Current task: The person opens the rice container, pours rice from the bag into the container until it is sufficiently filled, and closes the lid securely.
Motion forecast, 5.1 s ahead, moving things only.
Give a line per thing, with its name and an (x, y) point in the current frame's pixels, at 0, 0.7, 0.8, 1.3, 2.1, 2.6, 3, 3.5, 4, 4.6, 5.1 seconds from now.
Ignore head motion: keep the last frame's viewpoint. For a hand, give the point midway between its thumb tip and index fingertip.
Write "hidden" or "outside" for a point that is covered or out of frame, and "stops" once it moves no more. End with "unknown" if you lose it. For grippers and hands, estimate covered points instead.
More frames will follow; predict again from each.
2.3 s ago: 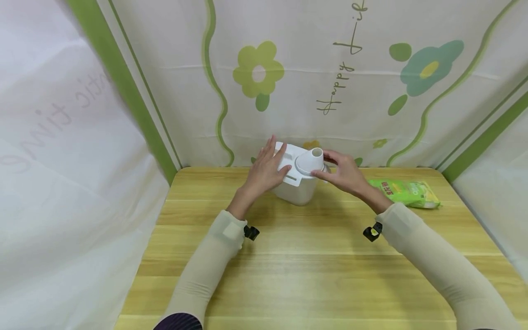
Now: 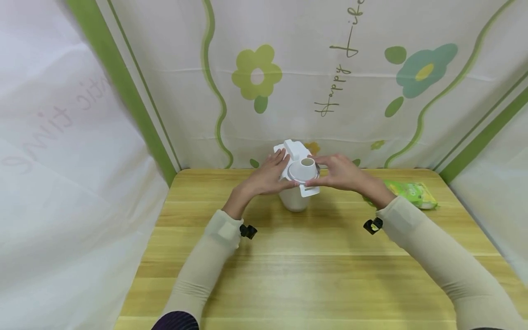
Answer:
right hand: (307, 173) (302, 175) (301, 176) (302, 178) (317, 169) stops

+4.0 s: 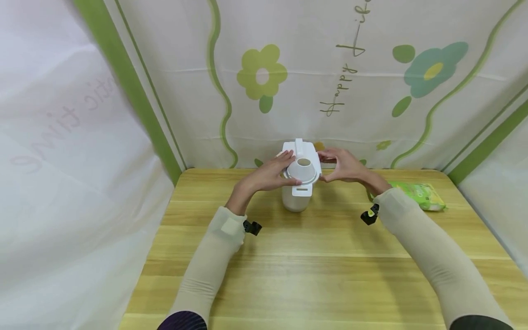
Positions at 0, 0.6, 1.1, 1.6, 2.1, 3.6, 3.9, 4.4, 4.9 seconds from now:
left hand: (298, 169) (298, 169) (298, 169) (298, 169) (298, 162) (300, 146) stops
right hand: (320, 166) (323, 165) (322, 166) (321, 166) (323, 168) (308, 187) (305, 184) stops

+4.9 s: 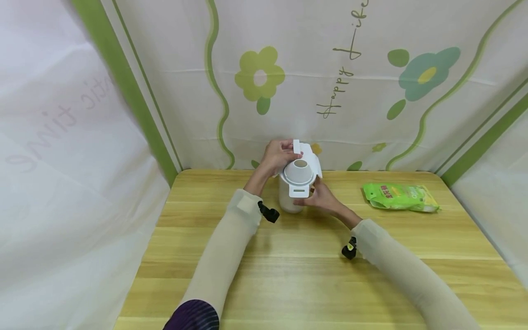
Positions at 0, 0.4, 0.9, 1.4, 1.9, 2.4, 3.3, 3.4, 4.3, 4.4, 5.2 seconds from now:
white container lid with spout: (299, 166) (298, 164) (285, 161) (265, 161) (241, 166) (227, 173) (215, 183) (214, 184) (212, 192) stops
left hand: (298, 148) (296, 144) (282, 140) (262, 141) (237, 146) (224, 154) (215, 167) (214, 168) (212, 177) stops

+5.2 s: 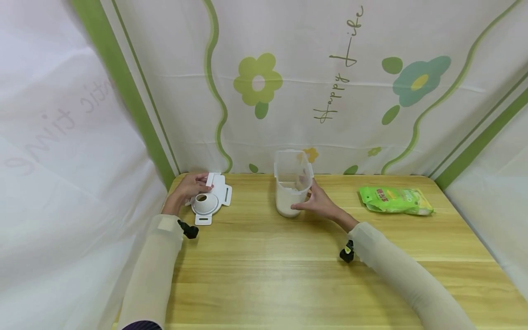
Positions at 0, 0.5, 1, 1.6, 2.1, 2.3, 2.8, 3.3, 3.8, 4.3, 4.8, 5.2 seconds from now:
left hand: (208, 181) (207, 178) (208, 167) (225, 163) (243, 162) (247, 161) (262, 161) (273, 162) (280, 161) (285, 166) (287, 168) (290, 169)
right hand: (297, 187) (297, 188) (299, 189) (307, 192) (318, 193) (323, 193) (334, 192) (344, 190) (352, 187) (364, 187) (376, 190) (383, 196)

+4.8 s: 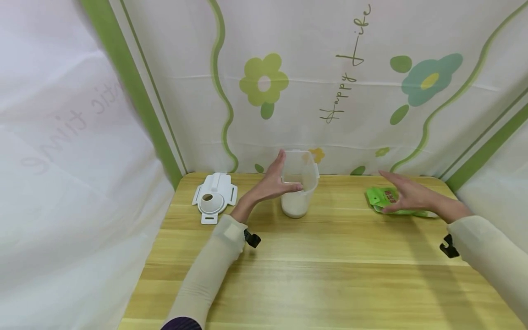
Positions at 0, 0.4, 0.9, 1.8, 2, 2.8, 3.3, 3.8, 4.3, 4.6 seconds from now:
right hand: (383, 192) (390, 197) (397, 200) (405, 204) (405, 205) (405, 205) (406, 204) (407, 202) stops

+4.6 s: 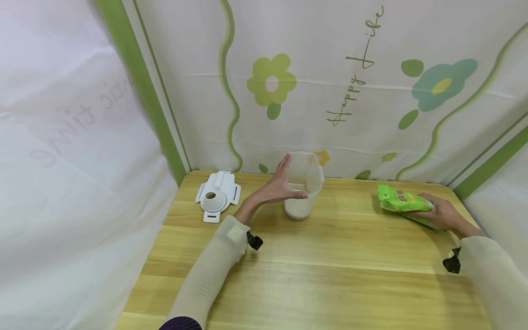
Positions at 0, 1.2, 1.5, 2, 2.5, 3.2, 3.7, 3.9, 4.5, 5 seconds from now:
green rice bag: (412, 204) (408, 200) (405, 196) (398, 190) (386, 184) (374, 175) (365, 171) (360, 168) (349, 162) (342, 159)
right hand: (415, 208) (410, 206) (407, 202) (401, 194) (389, 188) (377, 179) (368, 175) (363, 172) (353, 165) (349, 163)

